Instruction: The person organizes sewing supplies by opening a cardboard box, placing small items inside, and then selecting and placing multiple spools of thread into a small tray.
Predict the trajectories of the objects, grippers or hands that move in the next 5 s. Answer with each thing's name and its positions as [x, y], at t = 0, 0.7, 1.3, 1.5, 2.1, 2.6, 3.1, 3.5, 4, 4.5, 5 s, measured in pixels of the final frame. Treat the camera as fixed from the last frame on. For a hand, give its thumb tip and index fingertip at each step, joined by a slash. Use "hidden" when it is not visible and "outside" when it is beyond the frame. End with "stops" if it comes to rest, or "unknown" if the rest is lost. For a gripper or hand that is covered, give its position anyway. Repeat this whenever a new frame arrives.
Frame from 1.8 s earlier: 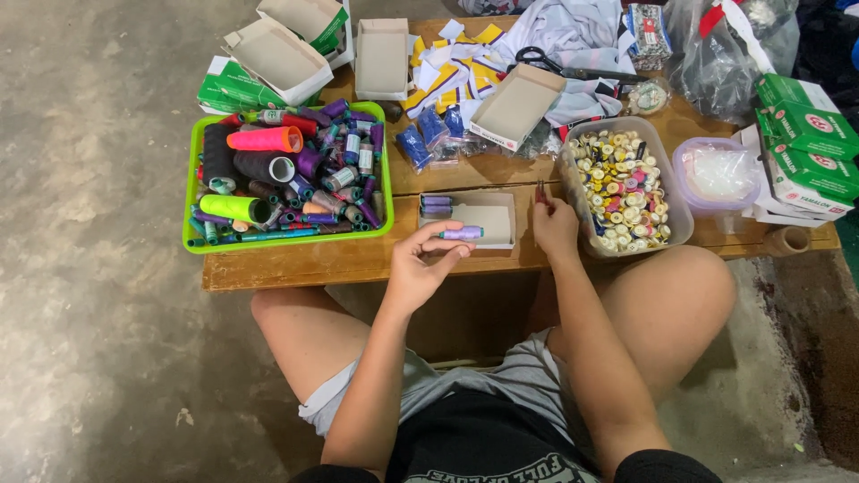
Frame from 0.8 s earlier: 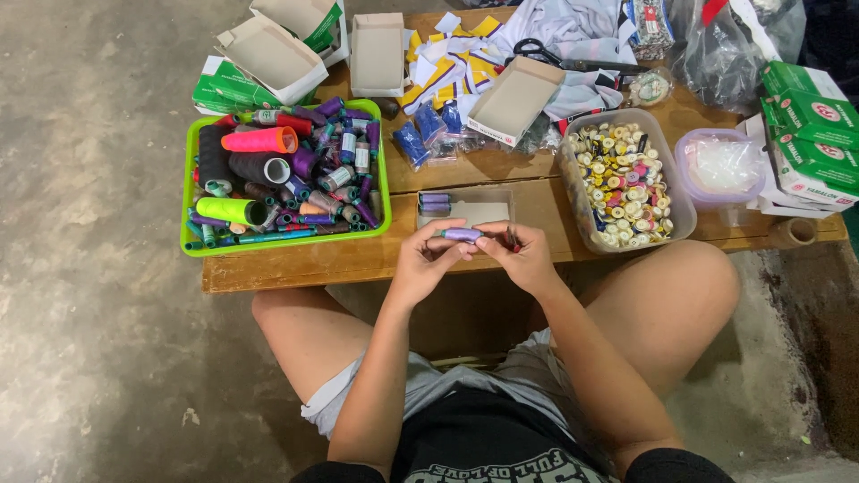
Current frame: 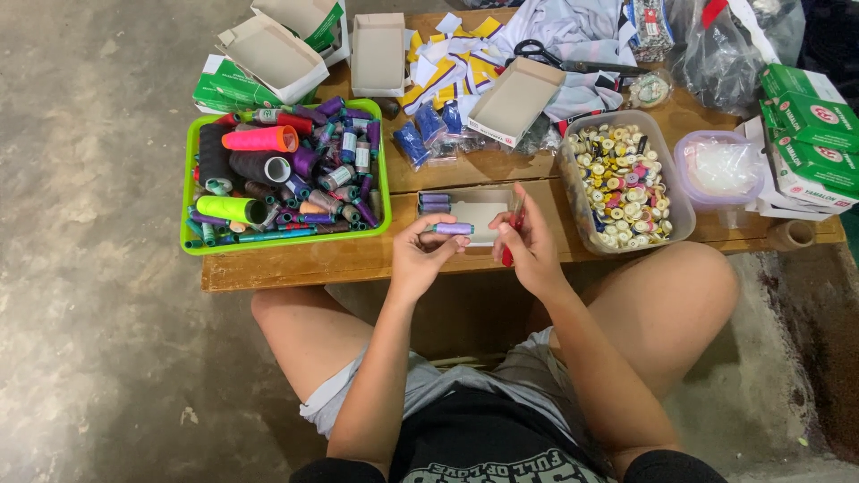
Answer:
lavender thread spool: [452, 229] [452, 230] [449, 227] [450, 227] [449, 226] [463, 234] [470, 221] [450, 224] [434, 213] stops
red thread snips: [511, 235] [488, 245] [484, 243] [486, 244] [504, 238] [510, 226] [511, 216] [473, 218] [455, 206] stops
left hand: [463, 240]/[456, 218] [465, 245]/[459, 218] [463, 247]/[458, 216] [462, 246]/[457, 216] [457, 246]/[452, 216] [476, 256]/[474, 224] [461, 270]/[470, 256] [422, 243]/[420, 227] [421, 253]/[413, 227] stops
right hand: [505, 227]/[516, 185] [485, 246]/[475, 226] [484, 243]/[469, 227] [485, 243]/[469, 229] [492, 244]/[484, 218] [482, 232]/[479, 231] [484, 226]/[485, 221] [459, 230]/[467, 230] [443, 220]/[455, 223] [432, 221]/[449, 225] [439, 212]/[455, 219]

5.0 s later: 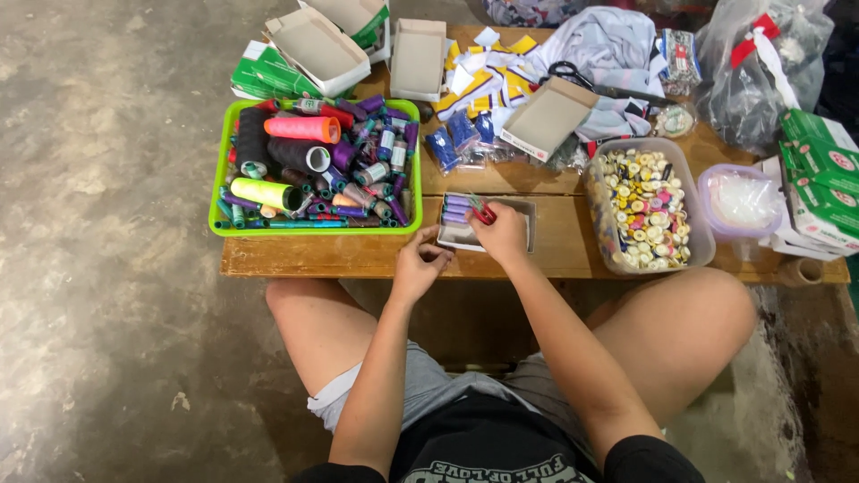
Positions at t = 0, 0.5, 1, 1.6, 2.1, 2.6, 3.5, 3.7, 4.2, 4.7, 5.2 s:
red thread snips: [482, 211] [490, 230] [620, 275] [740, 269] hidden hidden [566, 221] stops
left hand: [448, 258]/[442, 229] [455, 255]/[449, 243] [591, 274]/[602, 269] [651, 272]/[661, 240] [622, 241]/[603, 204] [546, 218]/[549, 201] [374, 239]/[371, 227] [348, 229]/[347, 225] [326, 244]/[319, 226] [299, 203]/[246, 183] [266, 210]/[224, 192]
right hand: [467, 218]/[483, 226] [470, 240]/[481, 249] [589, 280]/[583, 283] [700, 250]/[703, 270] [708, 197]/[718, 186] [560, 211]/[556, 211] [499, 225]/[503, 198] [431, 224]/[420, 215] [331, 218]/[330, 192] [325, 218]/[315, 213] [312, 172]/[311, 140]

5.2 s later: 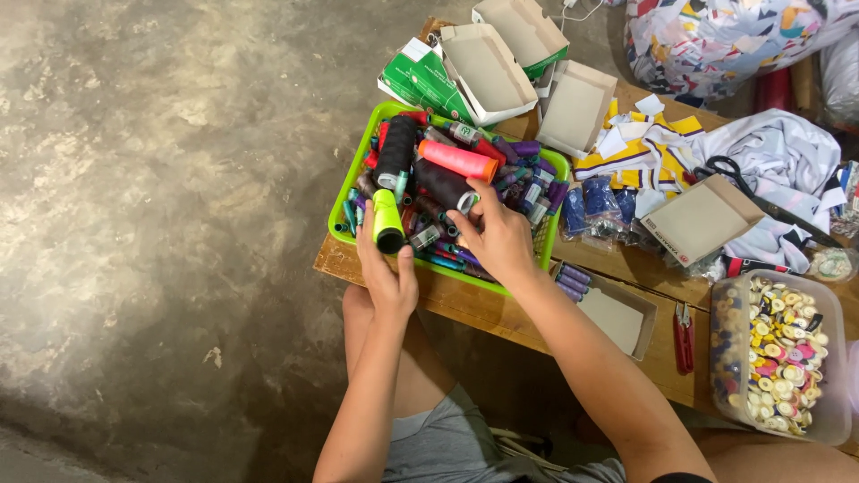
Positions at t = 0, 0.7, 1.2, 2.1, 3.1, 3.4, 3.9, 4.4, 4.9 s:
neon yellow thread cone: [388, 221] [442, 234] [436, 218] [387, 214] stops
left hand: [406, 244]/[369, 210] [411, 250]/[413, 218] [367, 211]/[351, 190] [381, 203]/[365, 188] [375, 212]/[363, 191] [378, 211]/[365, 192] [383, 223]/[346, 195] [471, 309]/[455, 290] [612, 362]/[614, 294]
right hand: [457, 214]/[471, 183] [453, 265]/[453, 247] [439, 250]/[453, 245] [474, 194]/[514, 163] [448, 207]/[459, 190] [453, 205]/[477, 182] [455, 228]/[467, 192] [604, 283]/[596, 257] [628, 353]/[559, 307]

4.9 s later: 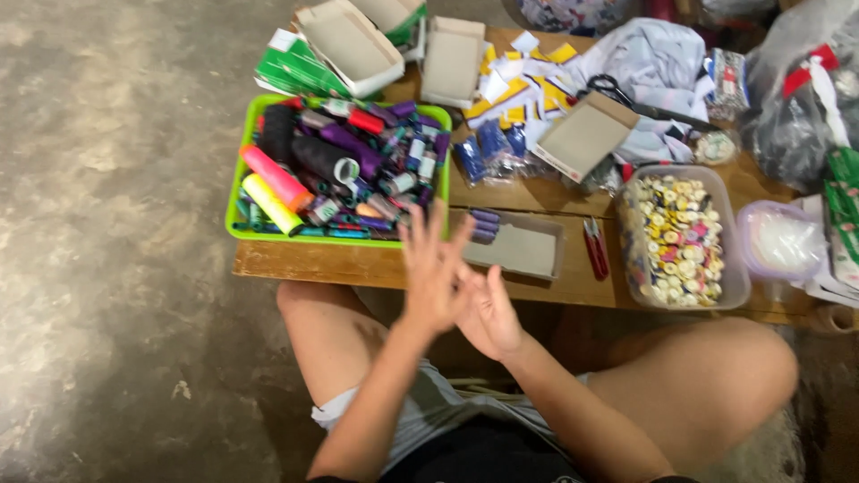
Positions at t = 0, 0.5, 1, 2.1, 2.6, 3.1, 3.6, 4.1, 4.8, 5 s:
lavender thread spool with teal core: hidden hidden hidden hidden [408, 130] [416, 129] [504, 194] [599, 264] [538, 284] [523, 289]
left hand: [482, 275]/[471, 215] [382, 235]/[382, 235] [444, 266]/[439, 269] [434, 256]/[431, 259] [441, 260]/[437, 260] [446, 259]/[438, 260] [468, 282]/[469, 284] [504, 232]/[507, 232] [488, 235]/[472, 194] [552, 310]/[569, 296]
right hand: [500, 264]/[437, 242] [468, 253]/[462, 233] [516, 234]/[516, 227] [407, 169]/[401, 163] [400, 128]/[397, 115] [421, 132]/[425, 121] [525, 192]/[534, 185] [631, 260]/[622, 242] [718, 236]/[744, 241] [541, 307]/[551, 302]

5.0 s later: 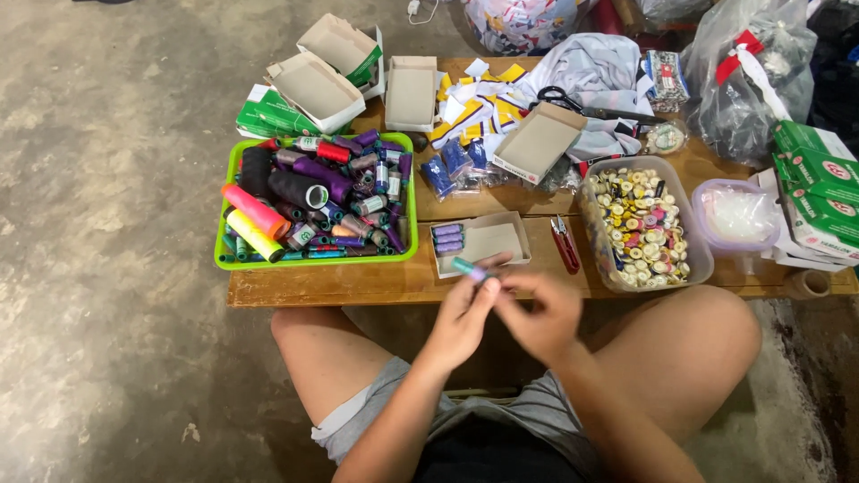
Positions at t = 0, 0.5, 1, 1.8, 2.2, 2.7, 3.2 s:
red thread snips: [565, 246] [561, 233] [562, 246] [390, 192] [384, 170] [392, 199] [489, 197]
lavender thread spool with teal core: [471, 271] [483, 459] [357, 184] [342, 213] [347, 249] [344, 251] [370, 265]
left hand: [495, 284]/[515, 272] [490, 472]/[516, 464] [377, 194]/[360, 204] [373, 219]/[358, 228] [380, 248]/[364, 264] [375, 242]/[355, 265] [405, 266]/[377, 284]
right hand: [492, 286]/[498, 280] [548, 253]/[573, 230] [567, 244]/[560, 237] [380, 204]/[382, 196] [375, 183]/[376, 181] [387, 208]/[387, 189] [484, 205]/[492, 189]

